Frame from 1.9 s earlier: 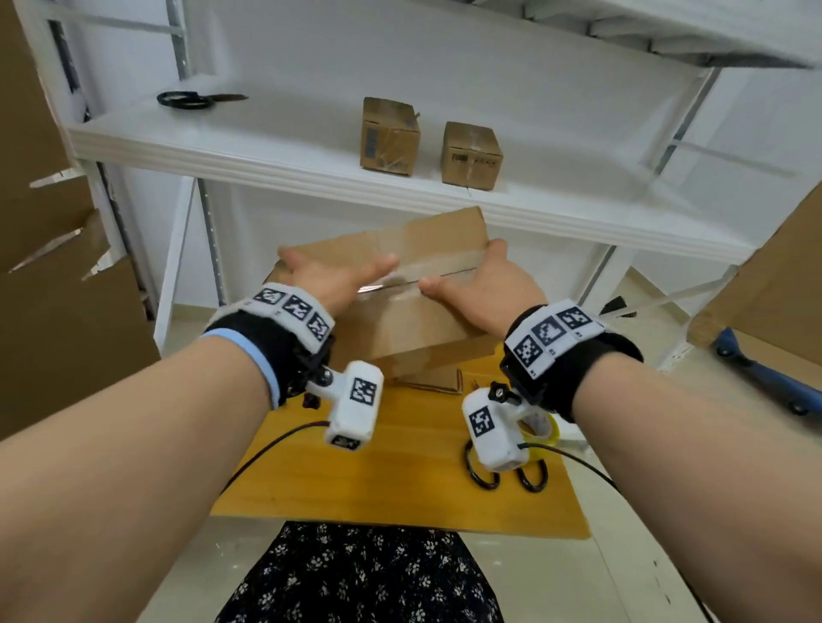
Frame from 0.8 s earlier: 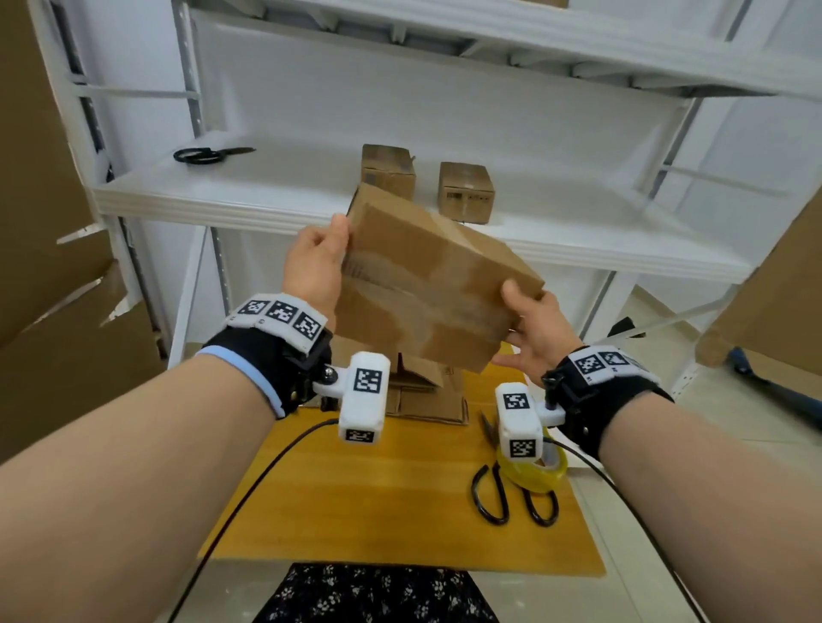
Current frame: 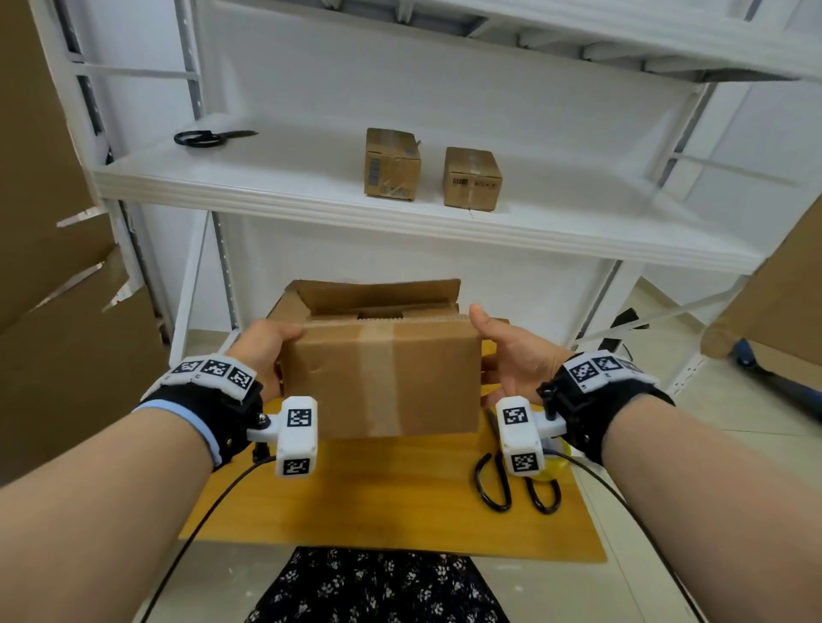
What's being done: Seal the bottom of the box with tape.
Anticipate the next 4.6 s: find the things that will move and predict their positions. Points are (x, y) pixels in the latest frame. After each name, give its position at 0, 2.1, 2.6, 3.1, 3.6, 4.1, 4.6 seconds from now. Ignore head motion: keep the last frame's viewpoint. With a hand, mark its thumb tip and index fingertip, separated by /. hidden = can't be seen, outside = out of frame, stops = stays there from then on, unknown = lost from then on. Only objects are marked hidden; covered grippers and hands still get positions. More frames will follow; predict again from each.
cardboard box with taped bottom: (381, 362) (373, 411) (377, 413) (373, 406) (377, 410) stops
left hand: (309, 335)/(307, 346) (354, 383)/(313, 369) unknown
right hand: (463, 311)/(451, 343) (359, 433)/(392, 428) (355, 433)/(390, 421) (366, 444)/(389, 425) (370, 454)/(393, 415) (401, 439)/(436, 411) (415, 430)/(433, 413)

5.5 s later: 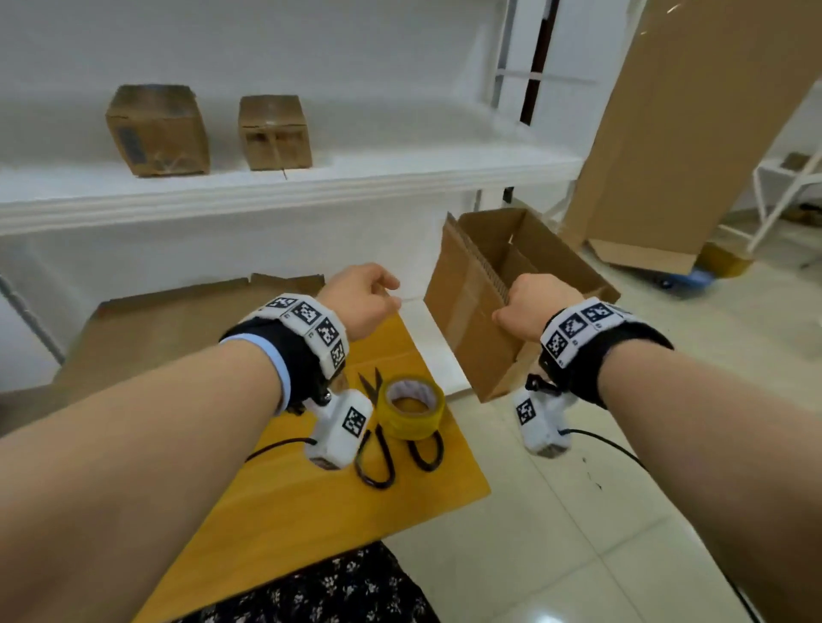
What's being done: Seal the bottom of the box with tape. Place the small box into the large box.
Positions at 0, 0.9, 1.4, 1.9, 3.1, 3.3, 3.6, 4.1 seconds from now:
cardboard box with taped bottom: (501, 298) (479, 403) (458, 405) hidden hidden hidden hidden hidden
cardboard box with white label scraps: (173, 328) (173, 328) (173, 328) (173, 328) (147, 327) (136, 325) (133, 336) (118, 357)
left hand: (400, 299)/(399, 287) (410, 310)/(417, 311) (393, 300)/(402, 299) (286, 330)/(298, 330) (72, 395)/(44, 375) (77, 392)/(39, 371) (55, 404)/(59, 364) (7, 407)/outside
right hand: (505, 311)/(518, 324) (484, 420)/(500, 434) (459, 367)/(466, 373) (346, 341)/(348, 352) (280, 345)/(273, 319) (277, 329)/(273, 308) (278, 327)/(268, 301) (294, 347)/(294, 346)

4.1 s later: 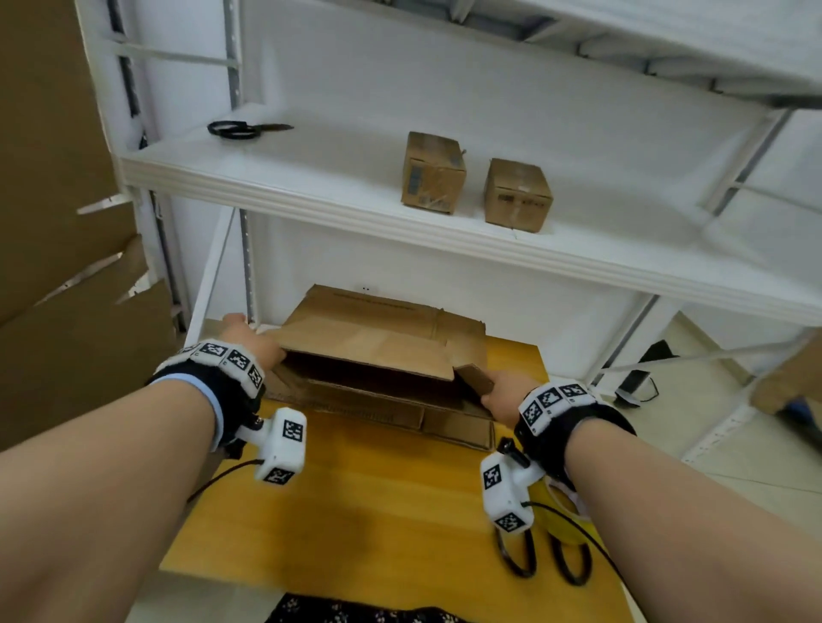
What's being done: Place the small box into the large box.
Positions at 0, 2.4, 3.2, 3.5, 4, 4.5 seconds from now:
cardboard box with white label scraps: (379, 353) (402, 377) stops
left hand: (272, 352)/(246, 329) (317, 288)/(286, 260) (304, 294)/(313, 281) (312, 303)/(320, 306) (309, 298)/(315, 286) (308, 305)/(323, 292)
right hand: (491, 397)/(484, 394) (514, 316)/(525, 305) (507, 316)/(514, 328) (514, 319)/(522, 329) (504, 308)/(505, 309) (510, 314)/(501, 309)

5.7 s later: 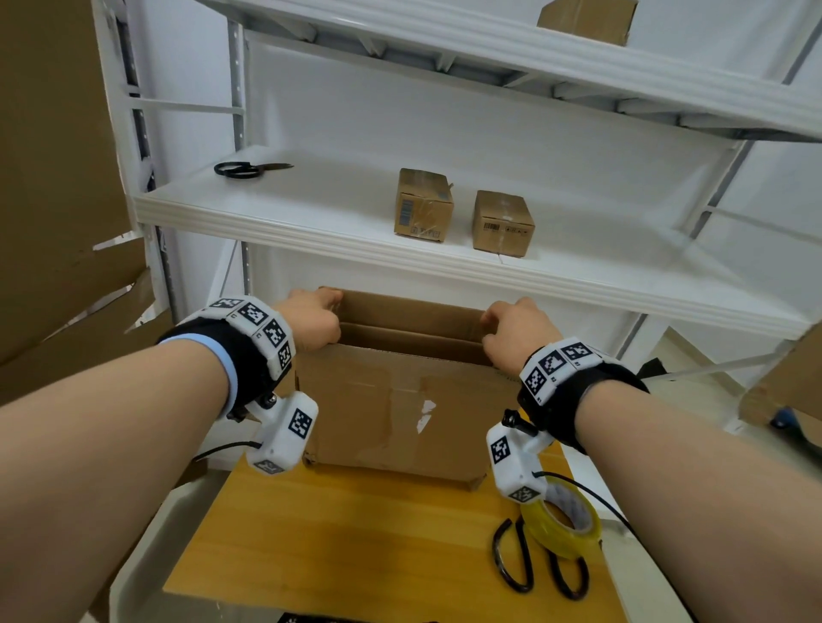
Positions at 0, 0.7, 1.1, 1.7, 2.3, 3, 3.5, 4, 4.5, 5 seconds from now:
cardboard box with white label scraps: (401, 388) (409, 392) (402, 395) (404, 403) (406, 399) (393, 403) (391, 402) (371, 400) (369, 400) (398, 350)
left hand: (330, 339)/(338, 297) (377, 354)/(398, 311) (375, 359)/(394, 323) (406, 355)/(384, 330) (377, 353)/(380, 339) (376, 347)/(387, 296) (360, 363)/(366, 343) (364, 359)/(331, 321) (349, 327)/(326, 315) (302, 285)/(274, 304)
right hand: (496, 337)/(484, 322) (501, 342)/(479, 326) (482, 339)/(460, 326) (456, 330)/(482, 361) (452, 362)/(478, 345) (421, 372)/(431, 344) (410, 384)/(422, 349) (360, 423)/(371, 324) (356, 420)/(357, 325) (408, 314)/(444, 245)

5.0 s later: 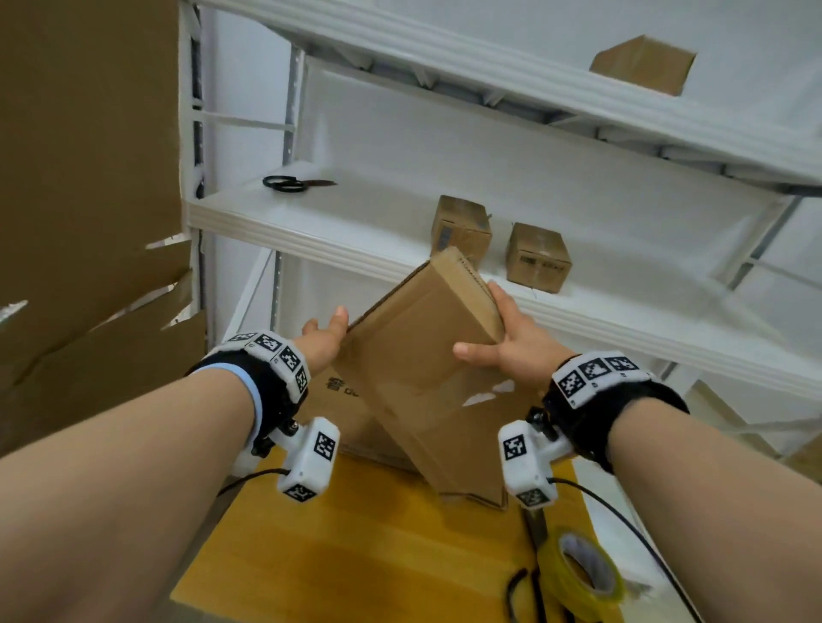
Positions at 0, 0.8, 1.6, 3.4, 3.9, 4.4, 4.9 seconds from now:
cardboard box with white label scraps: (430, 379) (441, 380) (425, 417) (410, 412) (409, 414) stops
left hand: (342, 304)/(311, 319) (377, 273)/(379, 292) (399, 337)/(390, 348) unknown
right hand: (447, 344)/(485, 278) (484, 360)/(506, 314) (480, 346)/(486, 379) (482, 341)/(495, 345) (483, 344)/(493, 346) (481, 343)/(487, 343) (476, 344)/(482, 343)

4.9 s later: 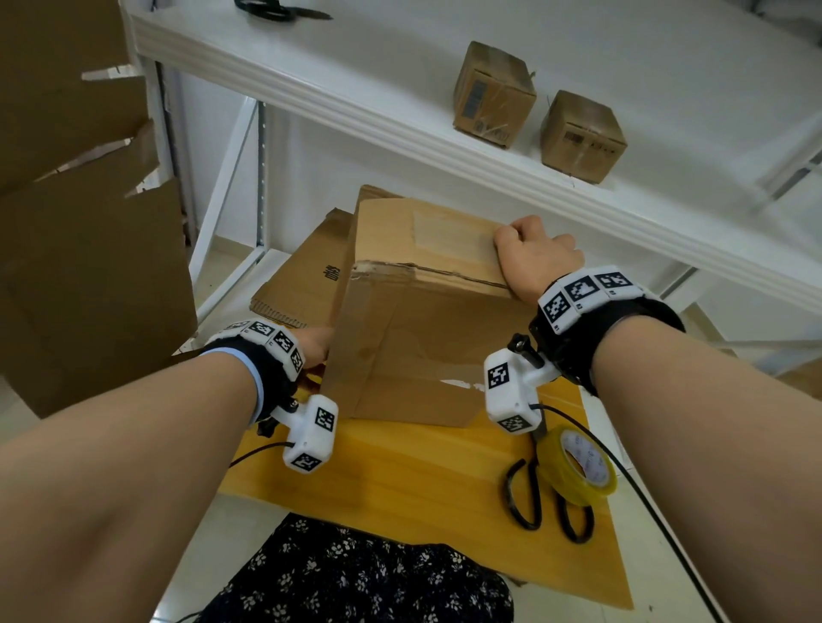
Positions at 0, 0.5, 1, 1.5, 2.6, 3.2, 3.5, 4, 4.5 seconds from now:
cardboard box with white label scraps: (424, 315) (418, 317) (425, 324) (421, 325) (446, 323) (461, 302) (436, 323) (379, 347) (393, 354)
left hand: (339, 353)/(346, 363) (341, 213)/(370, 292) (419, 265)/(397, 290) (396, 230)/(392, 283) (398, 235)/(386, 258) (371, 251)/(368, 272) (340, 295)/(336, 308) (358, 272)/(342, 282) (366, 336)/(367, 273)
right hand: (512, 232)/(515, 233) (516, 238)/(520, 240) (525, 245)/(525, 246) (516, 243)/(521, 248) (523, 229)/(515, 262) (533, 221)/(508, 183) (463, 253)/(454, 222) (389, 301)/(393, 287) (412, 314)/(418, 284)

